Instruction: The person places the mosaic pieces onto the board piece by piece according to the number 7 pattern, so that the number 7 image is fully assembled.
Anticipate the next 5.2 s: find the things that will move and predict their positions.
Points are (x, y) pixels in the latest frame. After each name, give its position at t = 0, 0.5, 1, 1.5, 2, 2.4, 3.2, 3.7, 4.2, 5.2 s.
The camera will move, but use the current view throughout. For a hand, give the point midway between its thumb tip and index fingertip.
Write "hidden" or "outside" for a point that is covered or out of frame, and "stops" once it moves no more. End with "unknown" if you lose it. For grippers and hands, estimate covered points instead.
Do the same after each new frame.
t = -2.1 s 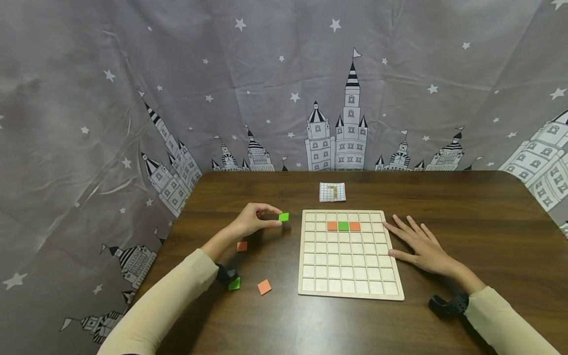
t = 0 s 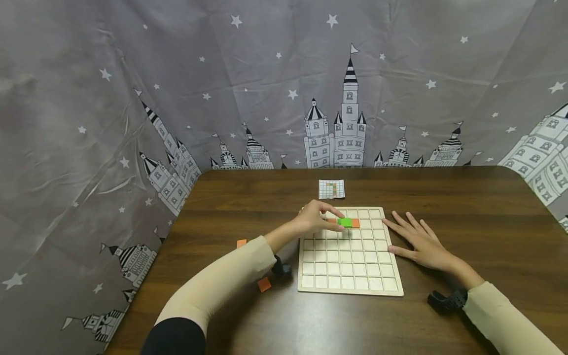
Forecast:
green square mosaic tile: (347, 223) (353, 228) (354, 230) stops
left hand: (333, 224) (339, 228) (341, 231) (342, 232) (342, 233) (342, 233) (339, 225) (320, 221) (294, 230) (259, 262)

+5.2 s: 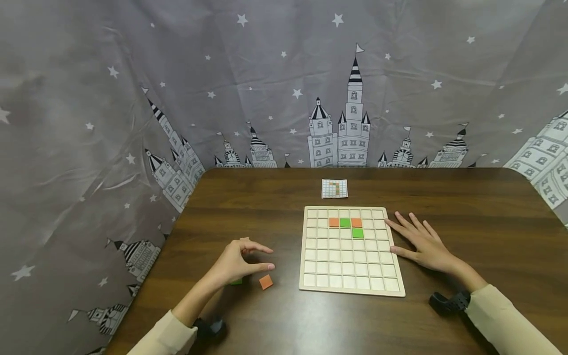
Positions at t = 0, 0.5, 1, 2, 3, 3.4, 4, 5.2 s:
orange square mosaic tile: (265, 282) (265, 282) (265, 281) (269, 273) (286, 250) (300, 244) (327, 240) (360, 242)
left hand: (261, 260) (256, 280) (254, 283) (258, 272) (274, 250) (288, 245) (316, 240) (347, 242)

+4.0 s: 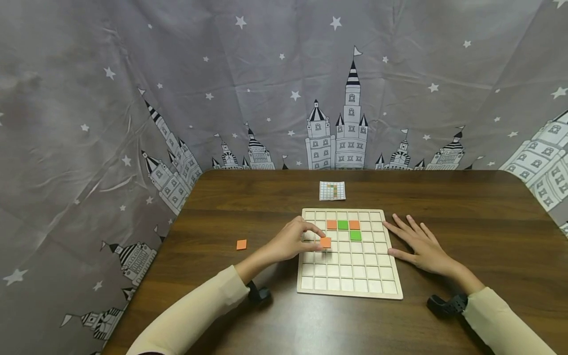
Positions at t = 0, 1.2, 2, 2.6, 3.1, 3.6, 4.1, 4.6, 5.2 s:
orange square mosaic tile: (325, 243) (357, 244) stops
left hand: (314, 243) (345, 245) (344, 247) (345, 247) (345, 247) (346, 246) (338, 238) (305, 226) (258, 232)

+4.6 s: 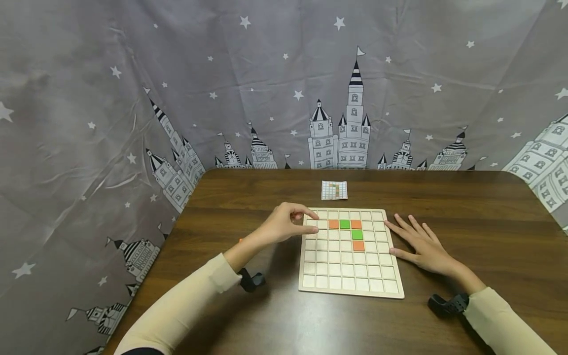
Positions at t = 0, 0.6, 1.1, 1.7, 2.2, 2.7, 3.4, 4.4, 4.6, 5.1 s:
left hand: (307, 225) (261, 230) (236, 249) (226, 266) (224, 273) (225, 278) (225, 277) (226, 274) stops

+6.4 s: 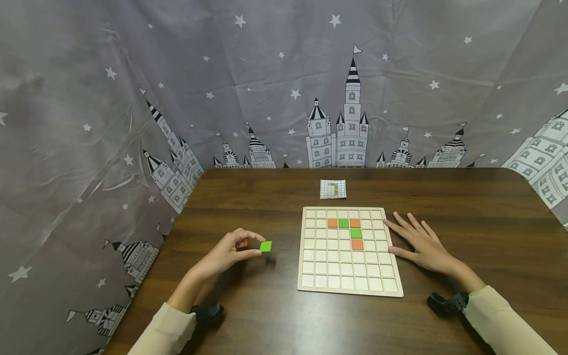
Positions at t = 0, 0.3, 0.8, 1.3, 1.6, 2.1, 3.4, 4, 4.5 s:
green square mosaic tile: (265, 247) (275, 243) (293, 239) (316, 243) (330, 244) (351, 248) (359, 256) stops
left hand: (253, 246) (262, 243) (280, 239) (303, 244) (317, 245) (339, 248) (346, 256) stops

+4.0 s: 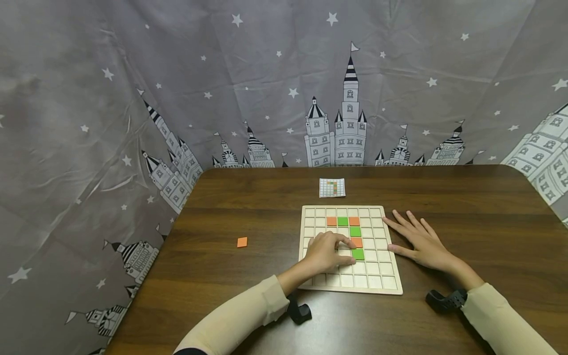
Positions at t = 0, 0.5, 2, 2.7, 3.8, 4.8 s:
left hand: (344, 254) (344, 254) (306, 232) (254, 226) (230, 242) (230, 243)

